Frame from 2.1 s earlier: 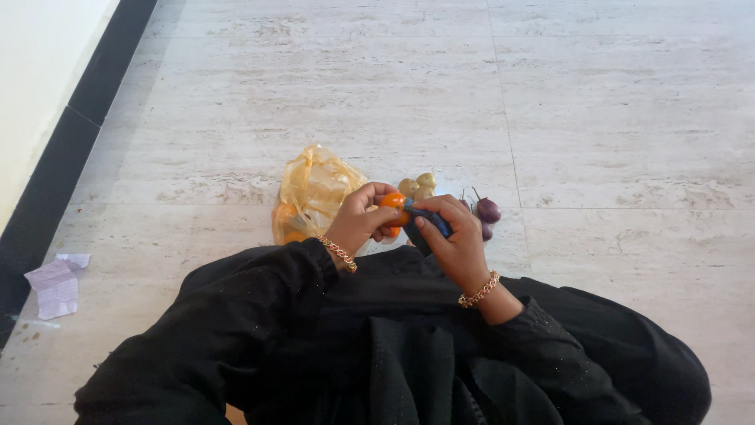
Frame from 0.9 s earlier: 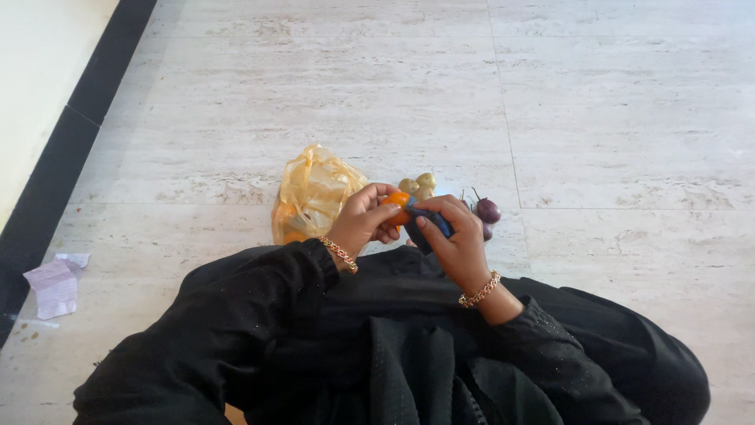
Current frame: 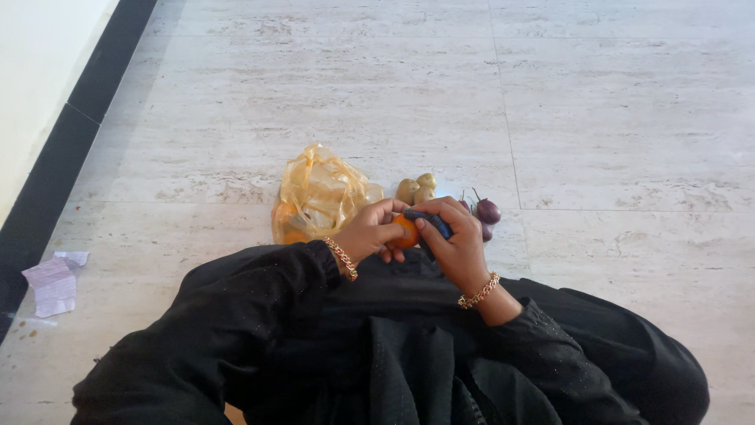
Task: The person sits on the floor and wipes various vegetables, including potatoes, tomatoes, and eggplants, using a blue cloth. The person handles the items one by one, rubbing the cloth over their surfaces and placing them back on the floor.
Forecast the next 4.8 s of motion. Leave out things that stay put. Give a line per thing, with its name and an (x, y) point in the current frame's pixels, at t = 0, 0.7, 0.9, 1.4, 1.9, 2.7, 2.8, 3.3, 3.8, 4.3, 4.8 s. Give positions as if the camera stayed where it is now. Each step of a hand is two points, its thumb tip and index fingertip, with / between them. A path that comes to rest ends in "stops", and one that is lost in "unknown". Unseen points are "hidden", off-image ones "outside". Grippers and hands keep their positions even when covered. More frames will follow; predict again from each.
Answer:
orange-red tomato: (403, 231) (407, 234) (398, 209) (405, 225) (402, 225) (404, 223) (399, 209) (407, 232) (396, 201) (395, 212) (402, 242)
left hand: (407, 229)/(413, 216) (410, 232)/(416, 220) (396, 207)/(398, 196) (407, 225)/(409, 211) (406, 223)/(406, 212) (408, 213)/(408, 207) (399, 203)/(400, 198) (411, 227)/(407, 218) (403, 218)/(401, 187) (401, 236)/(405, 199) (407, 260)/(414, 224)
right hand: (419, 220)/(416, 210) (418, 221)/(416, 210) (419, 219)/(418, 206) (419, 221)/(417, 209) (419, 220)/(417, 208) (422, 219)/(421, 207) (420, 220)/(420, 207) (420, 219)/(417, 208) (416, 222)/(417, 207) (407, 234)/(406, 220) (409, 233)/(406, 218)

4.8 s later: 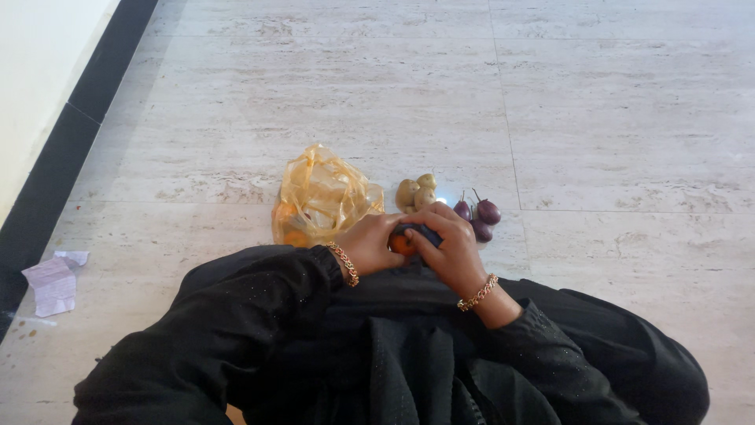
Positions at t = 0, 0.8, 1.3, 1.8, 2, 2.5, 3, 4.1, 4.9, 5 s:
dark blue checked cloth: (421, 234) (427, 234) (431, 244) (420, 243) (419, 227) (432, 227) (430, 236) (430, 249) (438, 236) (441, 231)
orange-red tomato: (402, 242) (401, 209) (405, 230) (397, 231) (395, 221) (395, 203) (403, 215) (414, 225) (398, 235) (398, 238)
left hand: (408, 260)/(415, 224) (403, 224)/(407, 193) (419, 245)/(415, 216) (413, 246)/(408, 227) (413, 239)/(405, 213) (405, 214)/(401, 193) (404, 223)/(410, 201) (413, 234)/(418, 203) (406, 250)/(409, 217) (403, 251)/(405, 222)
right hand: (409, 233)/(407, 218) (424, 213)/(421, 200) (433, 209)/(417, 207) (406, 235)/(402, 223) (409, 232)/(406, 221) (418, 222)/(423, 211) (432, 217)/(427, 210) (441, 207)/(423, 208) (449, 201)/(437, 197) (461, 196)/(449, 189)

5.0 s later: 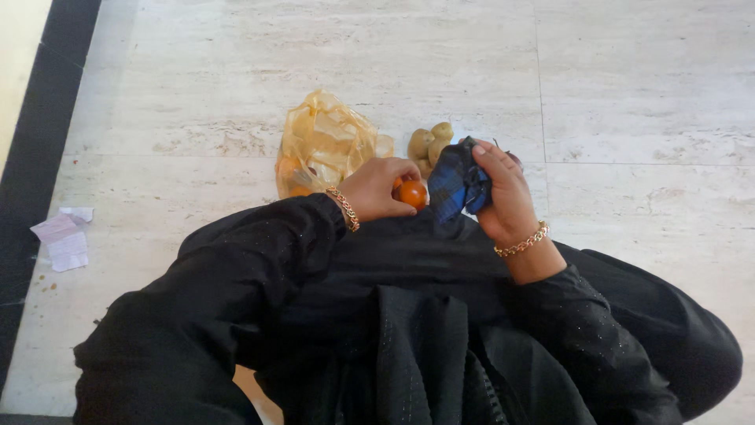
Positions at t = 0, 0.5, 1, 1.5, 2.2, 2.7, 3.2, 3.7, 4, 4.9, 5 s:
dark blue checked cloth: (455, 189) (464, 188) (463, 187) (462, 189) (457, 186) (459, 191) (441, 182) (438, 182) (457, 181) (448, 181) (455, 189)
orange-red tomato: (410, 195) (399, 155) (399, 155) (394, 149) (394, 149) hidden hidden hidden hidden hidden hidden
small purple eggplant: hidden hidden hidden hidden hidden (395, 148) (419, 176) (417, 167) (429, 175) (422, 168) (430, 179)
left hand: (414, 211)/(416, 180) (403, 167)/(403, 151) (401, 159)/(398, 155) (348, 128)/(347, 130) (332, 146)/(327, 142) (389, 173)/(408, 133) (423, 197)/(432, 159) (421, 190)/(427, 156) (429, 197)/(433, 157) (429, 191)/(430, 157) (434, 198)/(436, 167)
right hand: (479, 150)/(465, 143) (487, 155)/(476, 149) (485, 152)/(475, 146) (483, 157)/(472, 150) (478, 155)/(469, 149) (470, 164)/(473, 160) (430, 182)/(440, 174) (426, 187)/(436, 179) (446, 165)/(456, 161) (437, 178)/(448, 171) (446, 171)/(454, 166)

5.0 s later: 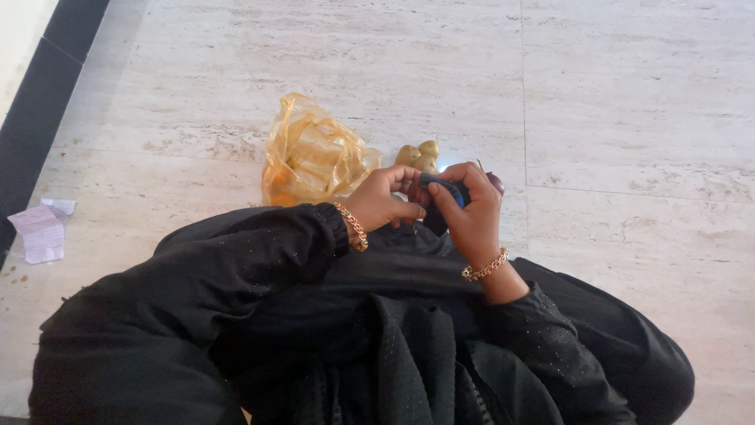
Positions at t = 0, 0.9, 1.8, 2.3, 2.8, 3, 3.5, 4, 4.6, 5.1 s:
dark blue checked cloth: (441, 203) (441, 196) (441, 199) (438, 200) (434, 209) (438, 203) (437, 204) (439, 204) (447, 203) (456, 199)
small purple eggplant: (419, 192) (419, 179) (416, 191) (412, 183) (410, 173) (413, 184) (412, 178) (413, 183) (422, 185) (428, 191)
left hand: (421, 211)/(426, 182) (420, 202)/(427, 169) (413, 204)/(424, 175) (416, 204)/(423, 172) (413, 196)/(416, 161) (418, 205)/(420, 171) (415, 200)/(417, 166) (415, 205)/(422, 173) (419, 204)/(430, 169) (426, 207)/(437, 176)
right hand: (434, 186)/(442, 182) (441, 182)/(443, 173) (436, 183)/(439, 175) (430, 193)/(434, 186) (423, 199)/(427, 189) (433, 189)/(437, 181) (429, 191)/(434, 182) (433, 190)/(437, 181) (446, 188)/(446, 179) (456, 180)/(456, 174)

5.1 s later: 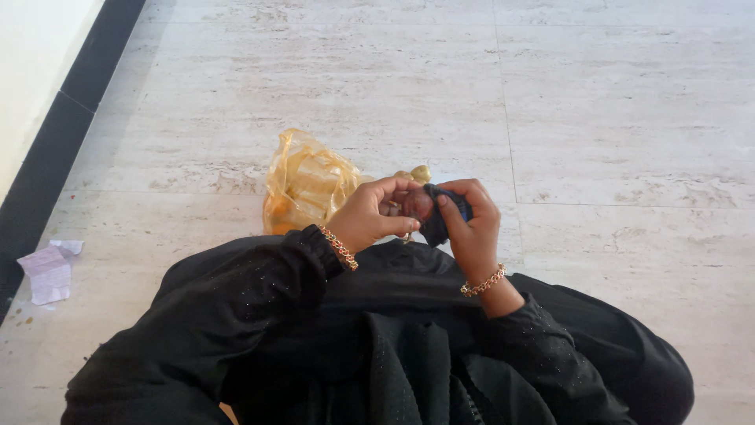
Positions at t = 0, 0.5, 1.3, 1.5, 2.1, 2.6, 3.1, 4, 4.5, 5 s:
dark blue checked cloth: (444, 214) (437, 215) (431, 215) (427, 217) (427, 219) (426, 220) (427, 221) (436, 219) (429, 222) (430, 221)
small purple eggplant: (416, 207) (412, 209) (405, 195) (403, 191) (401, 191) (398, 188) (402, 187) (413, 208) (405, 196) (402, 190)
left hand: (415, 223)/(424, 192) (409, 226)/(417, 194) (411, 214)/(415, 182) (404, 213)/(407, 179) (400, 212)/(407, 179) (398, 202)/(401, 176) (405, 204)/(406, 174) (405, 219)/(421, 194) (405, 213)/(413, 187) (404, 204)/(404, 178)
right hand: (442, 195)/(442, 189) (431, 198)/(431, 192) (428, 201)/(429, 193) (416, 212)/(417, 202) (414, 213)/(416, 204) (415, 212)/(416, 201) (424, 208)/(424, 200) (435, 198)/(433, 195) (422, 208)/(424, 199) (419, 211)/(417, 198)

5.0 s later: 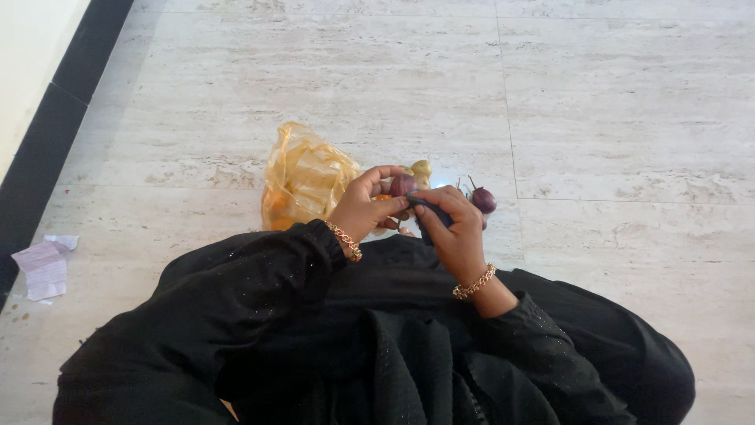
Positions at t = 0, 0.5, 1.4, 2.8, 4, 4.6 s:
dark blue checked cloth: (431, 218) (426, 217) hidden (369, 263) (399, 231) (431, 213)
small purple eggplant: (402, 188) (405, 189) (453, 177) (459, 181) stops
yellow plastic bag: (309, 178) (309, 178) (309, 178) (311, 175) (313, 192) (294, 173)
left hand: (404, 202)/(404, 175) (402, 202)/(408, 177) (436, 186)/(457, 180) (327, 198)/(325, 196) (323, 180)/(310, 164) (401, 171)/(413, 194)
right hand: (419, 208)/(417, 195) (421, 204)/(420, 191) (377, 279)/(368, 270) (378, 268)/(371, 257) (390, 236)/(387, 220) (416, 208)/(422, 201)

